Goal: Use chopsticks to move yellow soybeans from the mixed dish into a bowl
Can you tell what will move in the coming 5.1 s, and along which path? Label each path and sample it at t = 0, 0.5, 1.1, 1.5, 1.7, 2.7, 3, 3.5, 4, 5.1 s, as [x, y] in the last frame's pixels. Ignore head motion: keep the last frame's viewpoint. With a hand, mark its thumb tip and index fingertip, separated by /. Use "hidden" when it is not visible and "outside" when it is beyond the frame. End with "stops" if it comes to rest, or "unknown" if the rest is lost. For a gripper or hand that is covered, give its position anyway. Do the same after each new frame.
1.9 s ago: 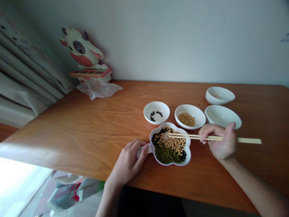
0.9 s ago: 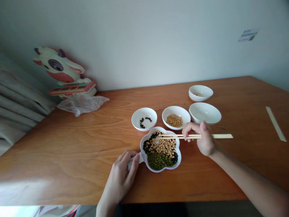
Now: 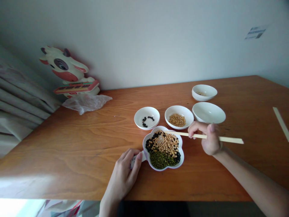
pair of wooden chopsticks: [204, 137] [205, 143] [198, 136] [202, 135] [204, 134] [201, 135] [208, 127] [204, 125] [207, 130] [200, 133]
right hand: [211, 125]/[191, 139] [212, 134]/[193, 146] [209, 122]/[190, 140] [216, 118]/[194, 138] [218, 117]/[194, 138] [211, 119]/[193, 139] [230, 108]/[201, 129] [224, 108]/[193, 128] [227, 111]/[197, 135] [207, 119]/[190, 138]

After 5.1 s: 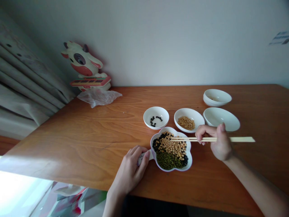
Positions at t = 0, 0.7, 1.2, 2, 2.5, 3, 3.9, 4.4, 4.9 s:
right hand: [222, 125]/[200, 143] [200, 136]/[192, 131] [240, 121]/[206, 140] [207, 130]/[196, 138] [195, 136]/[188, 132] [196, 137]/[189, 130] [202, 137]/[194, 129] [197, 138]/[191, 130] [197, 135]/[191, 128]

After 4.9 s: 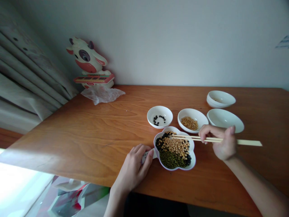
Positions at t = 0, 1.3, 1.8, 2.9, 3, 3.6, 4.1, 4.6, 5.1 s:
pair of wooden chopsticks: [215, 140] [216, 140] [214, 142] [217, 140] [216, 140] [210, 140] [219, 138] [219, 140] [232, 135]
right hand: [201, 136]/[194, 128] [203, 137]/[196, 130] [200, 139]/[193, 132] [215, 132]/[200, 138] unknown

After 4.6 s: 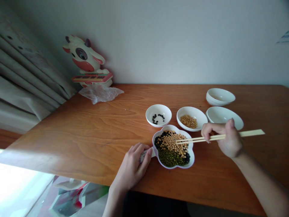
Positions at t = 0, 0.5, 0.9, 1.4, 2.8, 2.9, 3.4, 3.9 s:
pair of wooden chopsticks: [218, 137] [231, 132] [236, 128] [216, 139] [237, 128] [236, 130] [216, 139] [217, 139]
right hand: [236, 120]/[209, 142] [260, 113]/[221, 135] [278, 114]/[228, 128] [237, 123]/[207, 143] outside/[230, 126] [282, 115]/[227, 130] [231, 124]/[205, 143] [236, 125]/[206, 144]

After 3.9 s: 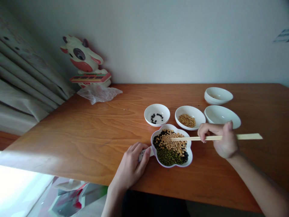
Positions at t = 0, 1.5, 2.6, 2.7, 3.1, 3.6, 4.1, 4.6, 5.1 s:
pair of wooden chopsticks: [215, 138] [213, 138] [232, 129] [232, 128] [213, 137] stops
right hand: [233, 123]/[205, 143] [231, 122]/[204, 143] [277, 120]/[222, 126] [276, 118]/[222, 128] [227, 124]/[202, 141] [223, 125]/[200, 142] [229, 125]/[201, 142] [226, 124]/[201, 142] [225, 125]/[202, 143]

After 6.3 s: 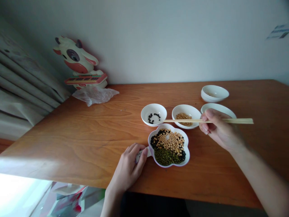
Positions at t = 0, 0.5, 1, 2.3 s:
pair of wooden chopsticks: [208, 121] [205, 116] [205, 119] [204, 128]
right hand: [207, 111]/[205, 122] [209, 114]/[205, 113] [208, 110]/[198, 119] [200, 124]/[190, 134]

